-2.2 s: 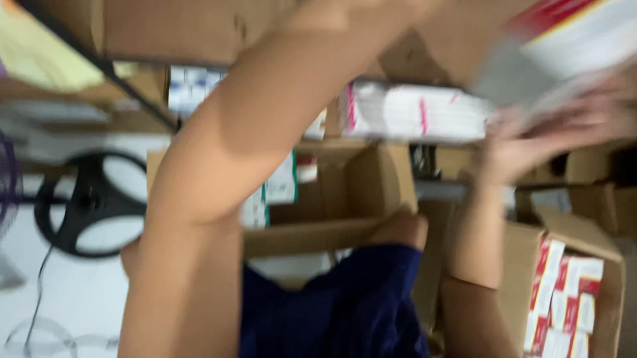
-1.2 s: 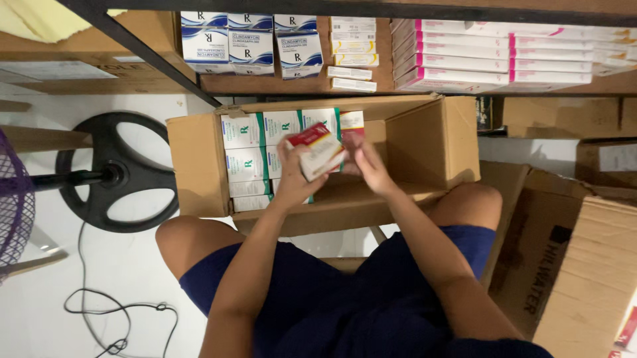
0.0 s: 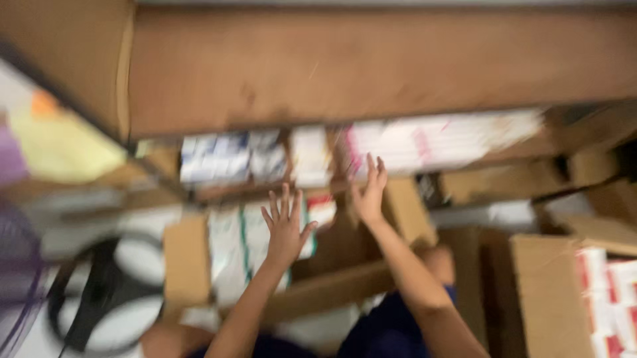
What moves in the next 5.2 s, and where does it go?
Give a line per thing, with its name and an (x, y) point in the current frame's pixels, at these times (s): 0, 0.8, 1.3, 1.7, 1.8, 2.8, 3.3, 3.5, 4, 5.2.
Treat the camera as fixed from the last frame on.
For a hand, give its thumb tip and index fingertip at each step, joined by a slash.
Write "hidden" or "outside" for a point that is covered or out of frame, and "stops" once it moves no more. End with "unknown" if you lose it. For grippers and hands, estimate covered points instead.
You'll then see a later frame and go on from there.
red and white Rx medicine box: hidden outside outside outside outside outside (258, 251) (259, 249) (275, 260) (267, 265)
red and white Rx medicine box: hidden outside outside outside outside (496, 100) (342, 235) (340, 257) (330, 254) (324, 239)
left hand: (319, 216)/(300, 182) outside outside outside outside (453, 71)/(428, 30) (272, 268)/(240, 250) (270, 261)/(241, 246) (286, 274)/(264, 255) (279, 283)/(260, 257)
right hand: (350, 173)/(372, 151) outside outside outside outside (456, 137)/(519, 117) (343, 248)/(362, 231) (339, 266)/(356, 246) (325, 267)/(345, 244) (343, 260)/(347, 240)

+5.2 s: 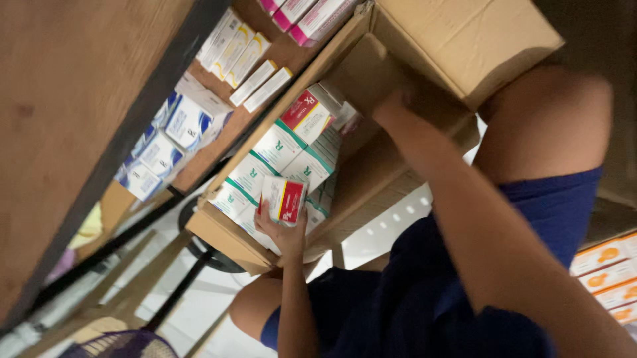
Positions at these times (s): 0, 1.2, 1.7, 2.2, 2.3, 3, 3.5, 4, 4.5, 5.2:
red and white Rx medicine box: (284, 200) (340, 117) (343, 158) stops
left hand: (305, 212)/(265, 204) (326, 162)/(290, 140) (320, 178)/(292, 148) unknown
right hand: (379, 128)/(375, 99) (332, 133)/(331, 128) (348, 140)/(335, 132) unknown

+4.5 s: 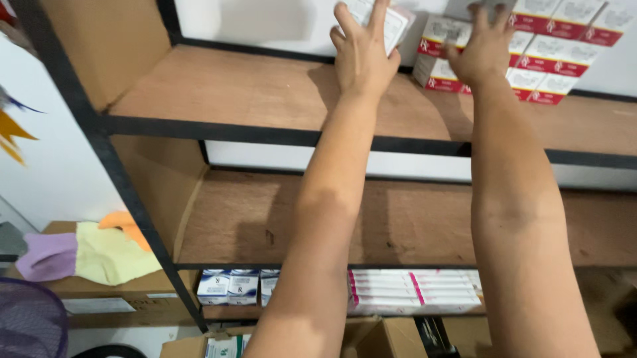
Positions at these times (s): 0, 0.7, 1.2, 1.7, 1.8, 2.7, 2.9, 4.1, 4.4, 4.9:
red and white Rx medicine box: (383, 22) outside outside outside outside outside outside outside outside outside
red and white Rx medicine box: (445, 37) outside (459, 326) (361, 357) outside outside outside hidden hidden hidden
left hand: (389, 52)/outside (403, 19)/outside (371, 353)/(335, 313) outside outside outside outside outside outside outside/(317, 340)
right hand: (448, 49)/(476, 7) (494, 21)/outside (464, 342)/(492, 312) outside/(368, 351) outside outside/(332, 357) outside/(334, 357) outside/(343, 354) outside/(331, 356) (361, 340)/(366, 331)

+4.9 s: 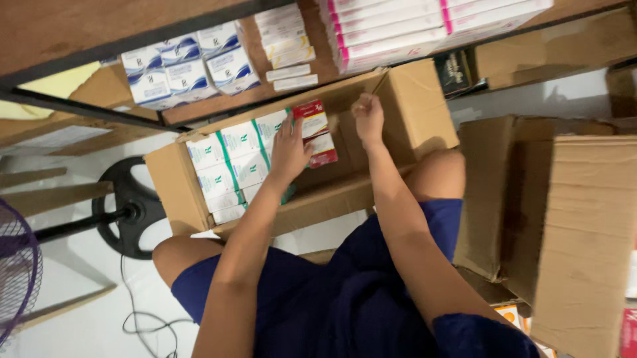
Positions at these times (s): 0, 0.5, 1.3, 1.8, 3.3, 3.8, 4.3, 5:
red and white Rx medicine box: hidden hidden outside hidden hidden (239, 110) (266, 165) (245, 167)
red and white Rx medicine box: hidden hidden hidden hidden hidden (327, 72) (325, 132) (346, 146)

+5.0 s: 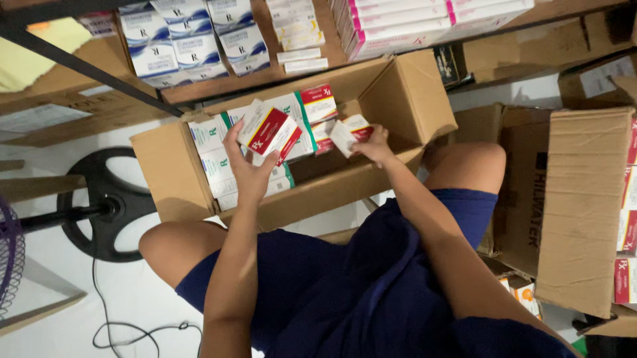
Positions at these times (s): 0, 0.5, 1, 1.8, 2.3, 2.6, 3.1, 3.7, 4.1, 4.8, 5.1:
red and white Rx medicine box: (269, 132) (283, 136) (290, 143) (375, 113) (350, 152) (337, 168) hidden hidden hidden (297, 179) (297, 179)
red and white Rx medicine box: (351, 135) (337, 130) (327, 135) (321, 139) stops
left hand: (278, 154)/(242, 124) (290, 158)/(259, 127) (297, 165)/(270, 132) (334, 158)/(333, 116) (321, 148)/(330, 115) (319, 152)/(329, 116) (318, 155)/(330, 119) (321, 157)/(329, 123) (320, 160)/(330, 125) outside unknown
right hand: (349, 149)/(371, 126) (326, 154)/(354, 129) (326, 149)/(343, 125) (378, 118)/(389, 98) (343, 135)/(346, 143) (329, 148)/(330, 156) (337, 144)/(340, 150) (325, 157)/(331, 160) (329, 162)/(335, 163) outside unknown

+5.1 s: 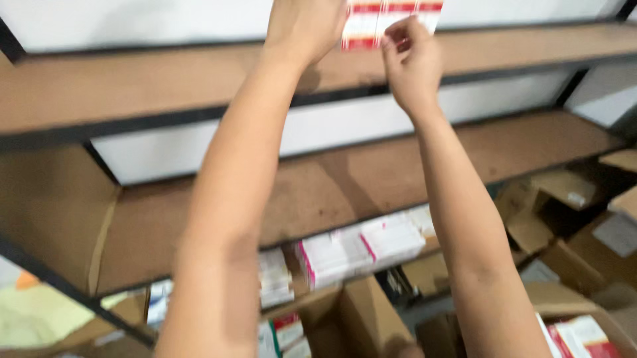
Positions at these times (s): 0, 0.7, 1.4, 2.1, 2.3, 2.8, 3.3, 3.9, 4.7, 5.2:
red and white Rx medicine box: hidden (361, 15) (353, 13) outside outside outside (266, 145) (248, 312) (249, 338) (255, 331)
red and white Rx medicine box: hidden outside outside outside outside hidden hidden (334, 289) (329, 351) hidden
left hand: (342, 14)/(338, 5) (323, 57)/(324, 27) (319, 56)/(315, 11) (313, 19)/outside (313, 22)/outside (309, 20)/outside unknown
right hand: (384, 39)/(391, 34) (344, 33)/(366, 3) (342, 26)/(370, 2) (360, 8)/outside (367, 16)/outside unknown

